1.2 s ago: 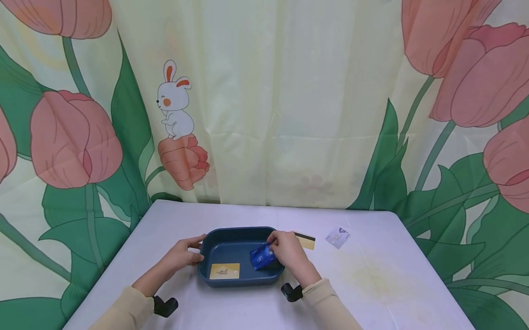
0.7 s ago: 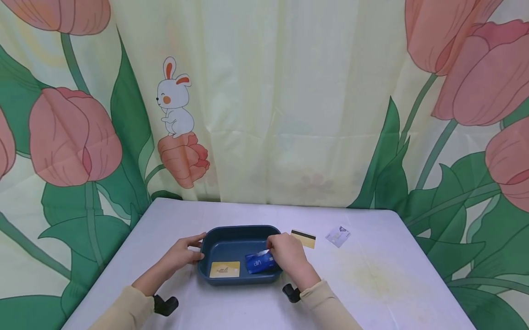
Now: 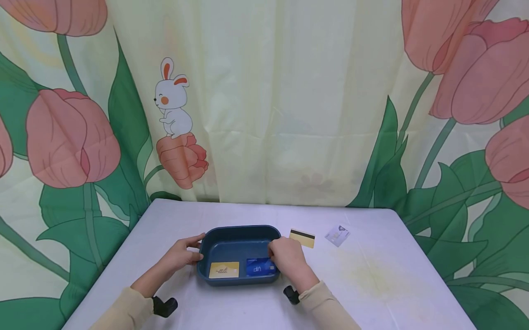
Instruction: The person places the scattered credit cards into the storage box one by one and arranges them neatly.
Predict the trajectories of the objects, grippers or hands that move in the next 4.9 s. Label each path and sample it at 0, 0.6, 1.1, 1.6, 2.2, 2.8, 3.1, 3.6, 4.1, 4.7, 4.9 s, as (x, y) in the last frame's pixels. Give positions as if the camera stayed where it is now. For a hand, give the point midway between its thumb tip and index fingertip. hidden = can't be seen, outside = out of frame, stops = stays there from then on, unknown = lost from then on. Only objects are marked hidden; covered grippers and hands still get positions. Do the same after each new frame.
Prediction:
right hand: (273, 259) (274, 256) (275, 249) (280, 240) (294, 231) (308, 235) (310, 239) stops

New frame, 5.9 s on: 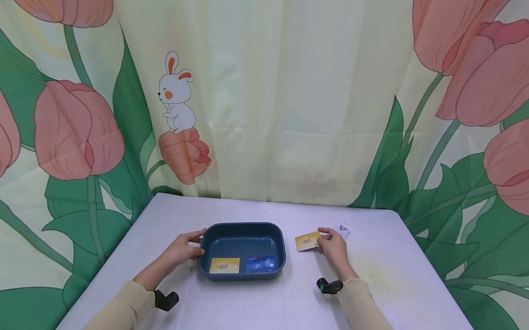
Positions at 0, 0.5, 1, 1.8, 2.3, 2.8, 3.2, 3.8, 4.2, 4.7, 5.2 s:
yellow credit card with a black stripe on the back: (308, 241) (307, 232) (304, 222) (271, 225) (259, 233) (253, 238) (253, 243) (245, 246) (238, 246) (231, 247) (229, 248)
right hand: (323, 237) (324, 229) (320, 222) (287, 221) (273, 227) (265, 232) (263, 237) (257, 238) (251, 239) (243, 241) (243, 241)

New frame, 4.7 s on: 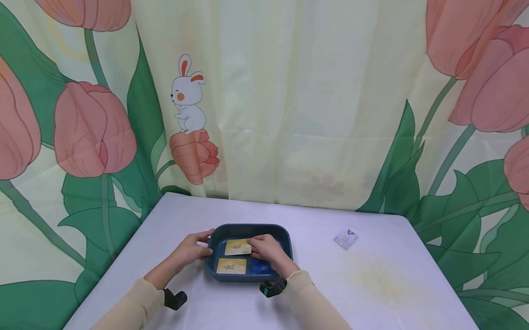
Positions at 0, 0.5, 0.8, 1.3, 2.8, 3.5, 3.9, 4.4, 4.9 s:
right hand: (250, 242) (250, 241) (255, 236) (272, 226) (323, 222) (331, 223) (337, 223) (343, 222) (349, 224)

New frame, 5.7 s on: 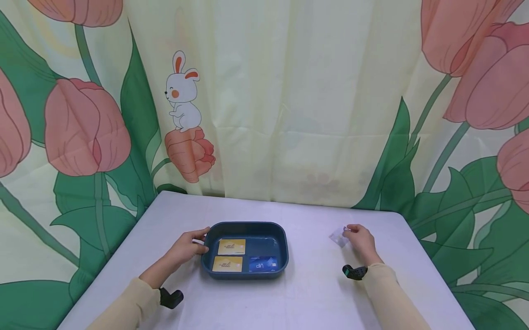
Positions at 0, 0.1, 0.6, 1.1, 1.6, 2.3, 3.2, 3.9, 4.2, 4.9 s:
white credit card: (340, 237) (340, 236) (340, 235) (339, 237) (341, 240) (333, 238) (320, 222) (310, 216) (302, 214) (288, 213)
right hand: (350, 231) (350, 232) (349, 234) (347, 237) (351, 239) (350, 238) (334, 218) (326, 210) (318, 208) (305, 208)

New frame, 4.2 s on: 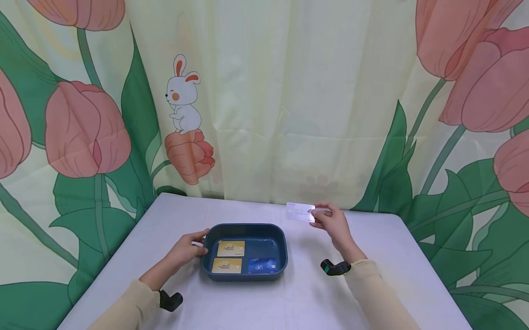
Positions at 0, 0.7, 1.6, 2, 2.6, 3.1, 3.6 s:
white credit card: (301, 213) (287, 212) (272, 224) (269, 229) (264, 239) (262, 242) (261, 244)
right hand: (316, 209) (304, 209) (287, 220) (283, 224) (274, 232) stops

